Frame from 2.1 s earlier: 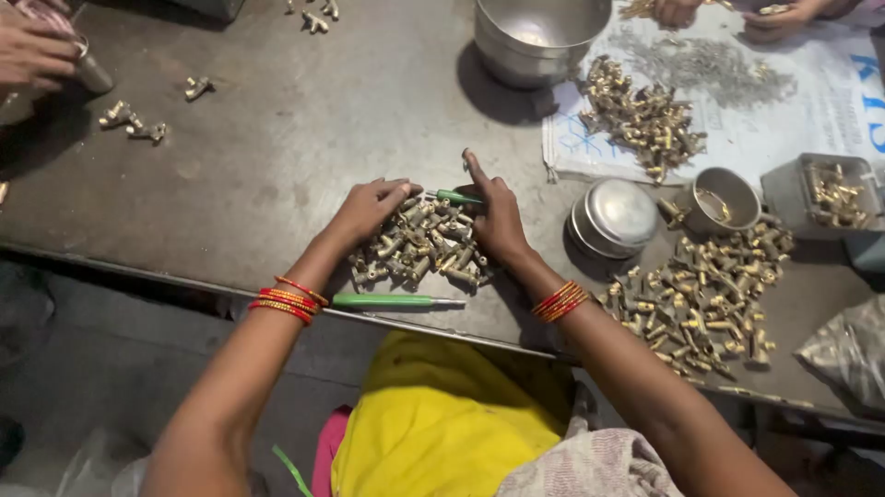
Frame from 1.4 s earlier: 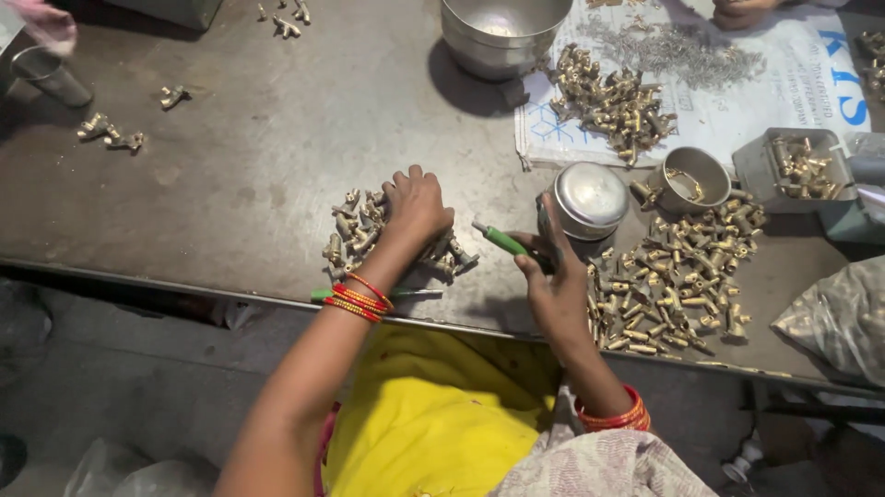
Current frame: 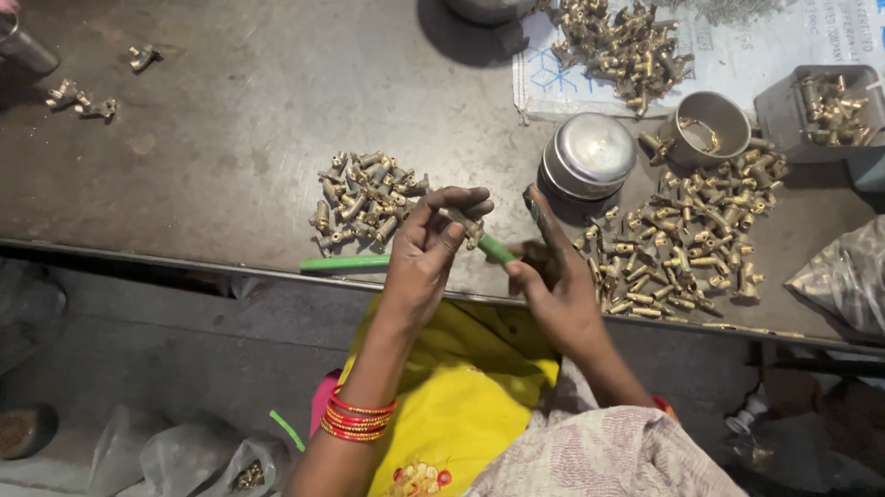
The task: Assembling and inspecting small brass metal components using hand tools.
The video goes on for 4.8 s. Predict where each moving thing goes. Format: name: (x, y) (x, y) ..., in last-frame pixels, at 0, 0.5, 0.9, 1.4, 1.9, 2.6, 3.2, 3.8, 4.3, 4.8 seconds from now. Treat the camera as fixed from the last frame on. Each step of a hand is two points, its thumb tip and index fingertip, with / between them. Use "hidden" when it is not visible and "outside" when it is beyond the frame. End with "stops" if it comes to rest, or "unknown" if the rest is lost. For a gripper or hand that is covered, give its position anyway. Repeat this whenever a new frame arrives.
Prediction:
green-handled hand tool: (498, 250) (504, 271) (479, 314) (489, 328) (482, 334) (489, 264) (483, 258) (489, 258) (512, 294) (496, 273)
few small brass fittings: (463, 224) (445, 269) hidden hidden hidden (433, 232) (433, 227) (455, 232) (392, 192) (441, 229)
left hand: (464, 227)/(465, 196) (460, 279)/(463, 245) (481, 271)/(491, 264) (496, 281)/(503, 284) (492, 279)/(498, 286) (453, 226)/(457, 226) (441, 205)/(453, 201) (455, 231)/(455, 202) (401, 197)/(397, 166) (437, 227)/(435, 199)
right hand: (501, 270)/(520, 201) (518, 291)/(552, 225) (490, 295)/(513, 216) (468, 288)/(516, 199) (483, 255)/(471, 217) (502, 289)/(536, 221) (500, 279)/(530, 206) (505, 276)/(518, 218) (532, 290)/(503, 315) (514, 293)/(542, 222)

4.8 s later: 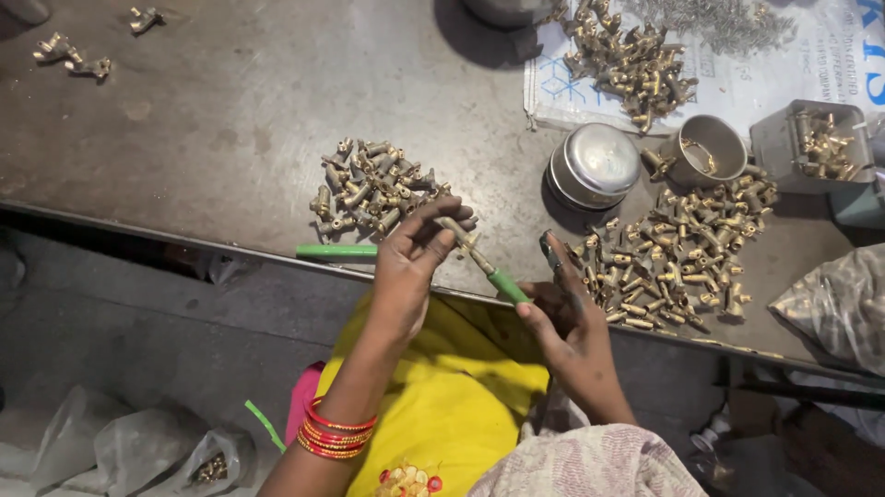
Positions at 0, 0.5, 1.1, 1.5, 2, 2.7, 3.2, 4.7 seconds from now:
green-handled hand tool: (506, 284) (506, 309) (552, 273) (518, 260) (517, 264) (515, 295) (526, 304) (503, 355)
few small brass fittings: (456, 233) (479, 288) hidden hidden hidden hidden hidden hidden
few small brass fittings: hidden hidden hidden (473, 221) (492, 245) (490, 262) (456, 244) hidden
left hand: (452, 231)/(454, 202) (473, 281)/(482, 262) (445, 187)/(446, 179) (470, 226)/(478, 211) (484, 262)/(509, 233) (478, 237)/(492, 231) (454, 249)/(463, 214) (518, 297)/(518, 300)
right hand: (523, 307)/(558, 238) (514, 322)/(518, 255) (563, 290)/(592, 232) (525, 276)/(552, 212) (520, 279)/(551, 208) (527, 286)/(536, 234) (541, 297)/(548, 249) (481, 298)/(536, 207)

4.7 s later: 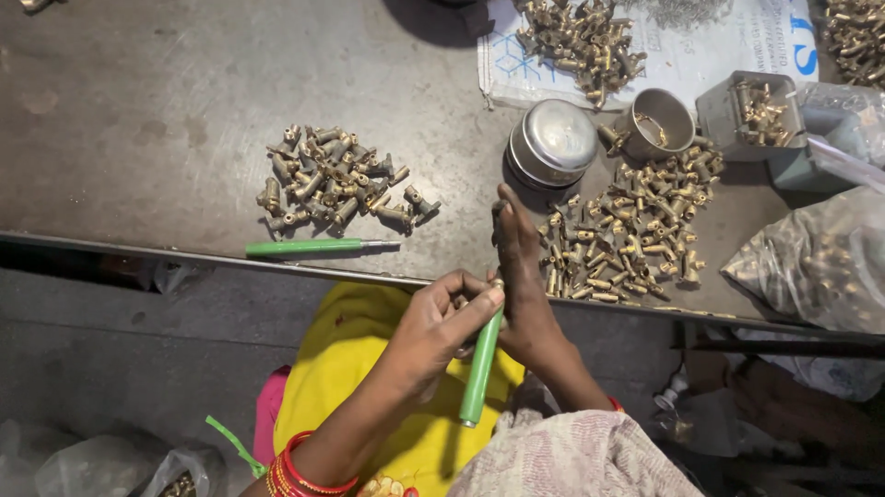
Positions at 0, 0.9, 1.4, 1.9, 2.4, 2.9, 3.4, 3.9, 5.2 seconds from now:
green-handled hand tool: (483, 359) (469, 347) (482, 284) (459, 292) (487, 289) (489, 292) (501, 293) (491, 277) (551, 224)
few small brass fittings: hidden hidden (439, 266) (423, 228) (448, 228) (457, 245) (397, 202) (455, 244) hidden
left hand: (494, 297)/(493, 299) (485, 290)/(488, 296) (481, 251)/(469, 250) (399, 191)/(427, 190) (443, 224)/(452, 192) (452, 239)/(460, 216) (390, 198)/(389, 170) (448, 239)/(451, 213) (312, 191)/(296, 164)
right hand: (455, 300)/(507, 203) (491, 254)/(469, 197) (495, 304)/(516, 235) (479, 313)/(502, 239) (509, 287)/(508, 230) (512, 295)/(486, 280) (518, 299)/(530, 227) (500, 296)/(529, 222) (550, 245)/(590, 193)

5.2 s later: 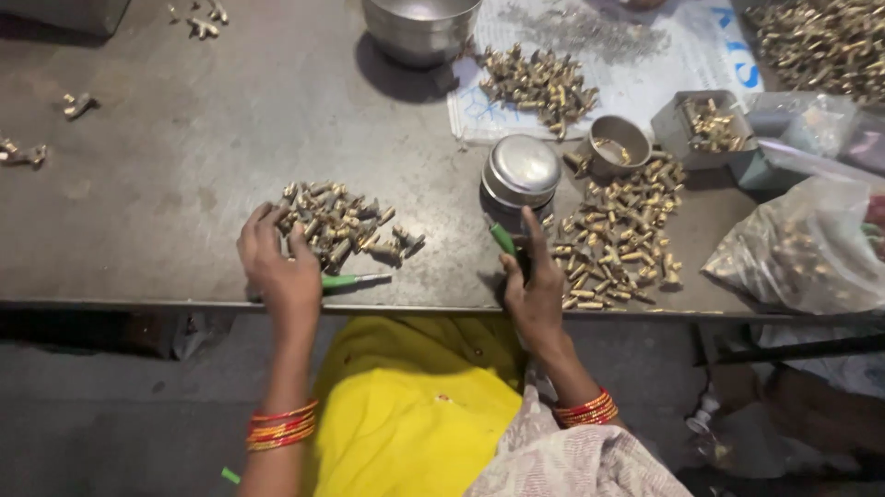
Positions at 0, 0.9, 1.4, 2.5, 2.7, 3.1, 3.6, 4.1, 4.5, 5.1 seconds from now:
green-handled hand tool: (503, 240) (499, 247) (492, 250) (514, 238) (520, 248) (503, 251) (499, 254) (501, 252) (532, 246) (644, 267)
few small brass fittings: (402, 243) (402, 243) (409, 249) (458, 240) (464, 255) (429, 281) (431, 256) (380, 255) (375, 260) (217, 293)
left hand: (297, 233)/(282, 211) (309, 237)/(301, 221) (415, 254)/(412, 242) (445, 270)/(454, 254) (444, 279)/(456, 264) (412, 292)/(423, 281) (413, 279)/(423, 263) (371, 268)/(365, 257) (364, 270)/(357, 258) (222, 301)/(206, 292)
right hand: (507, 260)/(529, 209) (506, 264)/(520, 221) (494, 266)/(511, 223) (511, 263)/(533, 219) (517, 274)/(539, 230) (499, 280)/(522, 236) (495, 284)/(519, 236) (497, 271)/(517, 230) (528, 261)/(560, 228) (648, 268)/(639, 265)

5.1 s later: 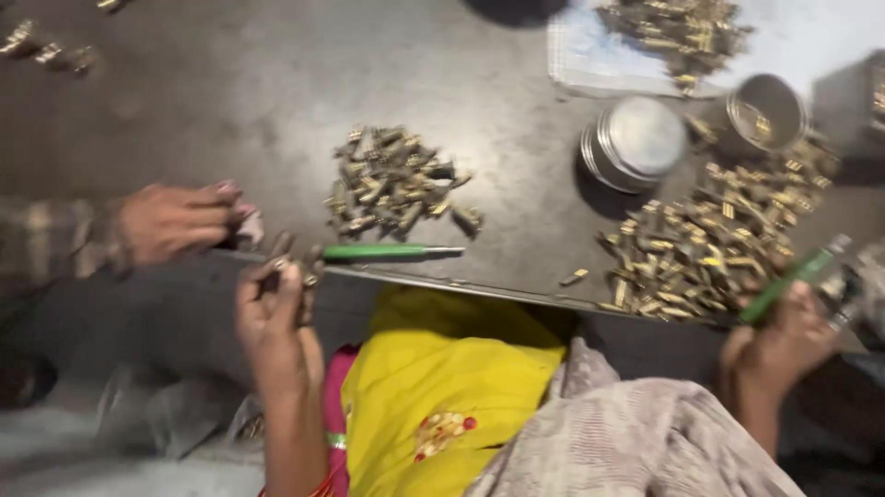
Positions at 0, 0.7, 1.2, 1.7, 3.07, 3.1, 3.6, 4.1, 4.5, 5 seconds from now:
green-handled hand tool: (788, 283) (558, 277) (488, 290) (511, 276) (532, 337) (530, 336) (519, 337) (518, 272) (521, 275) (529, 265)
few small brass fittings: (288, 271) (423, 272) (449, 266) (480, 257) hidden hidden hidden (486, 247) (463, 208) (499, 213)
left hand: (293, 273)/(278, 260) (397, 262)/(419, 246) (446, 259)/(449, 244) (475, 250)/(479, 229) (550, 279)/(556, 284) (549, 278)/(555, 284) (548, 279)/(545, 288) (524, 235)/(515, 232) (439, 165)/(470, 171) (496, 183)/(506, 169)
right hand: (795, 288)/(781, 277) (563, 295)/(590, 240) (506, 306)/(515, 242) (528, 293)/(530, 234) (517, 279)/(591, 196) (515, 282)/(593, 192) (534, 245)/(523, 202) (543, 284)/(568, 224) (538, 297)/(570, 225) (542, 286)/(577, 201)

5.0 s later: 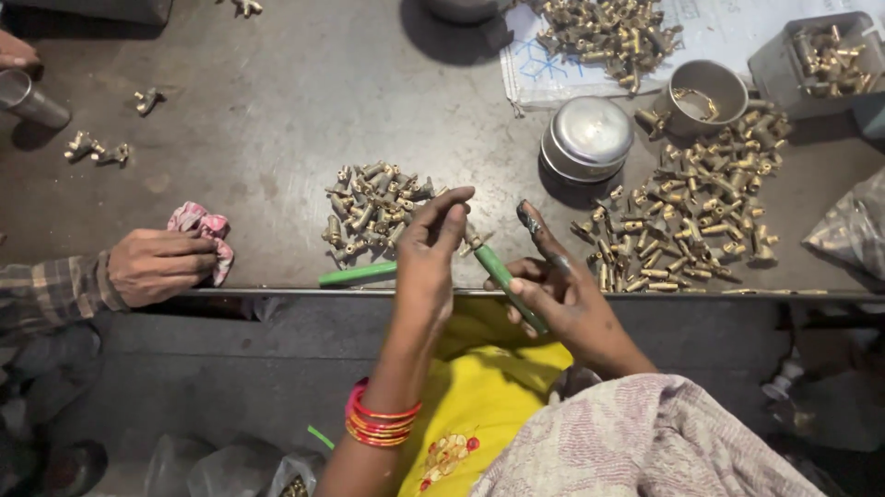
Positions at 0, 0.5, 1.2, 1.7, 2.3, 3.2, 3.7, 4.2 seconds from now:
green-handled hand tool: (501, 273) (513, 255) (514, 259) (520, 300) (552, 256) (510, 271) (510, 286) (522, 281)
few small brass fittings: (467, 235) (481, 221) (453, 205) (491, 284) hidden hidden hidden hidden
small flanged brass fitting: (440, 239) (440, 239) (440, 239) (440, 239) (469, 222) (471, 250) (478, 259) (458, 294)
left hand: (458, 210)/(466, 197) (484, 220)/(485, 188) (443, 199)/(442, 169) (477, 268)/(489, 252) (469, 232)/(464, 216) (475, 243)/(467, 210) (474, 248)/(474, 221) (467, 294)/(472, 271)
right hand: (514, 289)/(530, 211) (528, 271)/(542, 201) (533, 276)/(547, 202) (532, 314)/(522, 260) (563, 271)/(586, 203) (511, 282)/(528, 219) (521, 287)/(532, 227) (532, 295)/(566, 224)

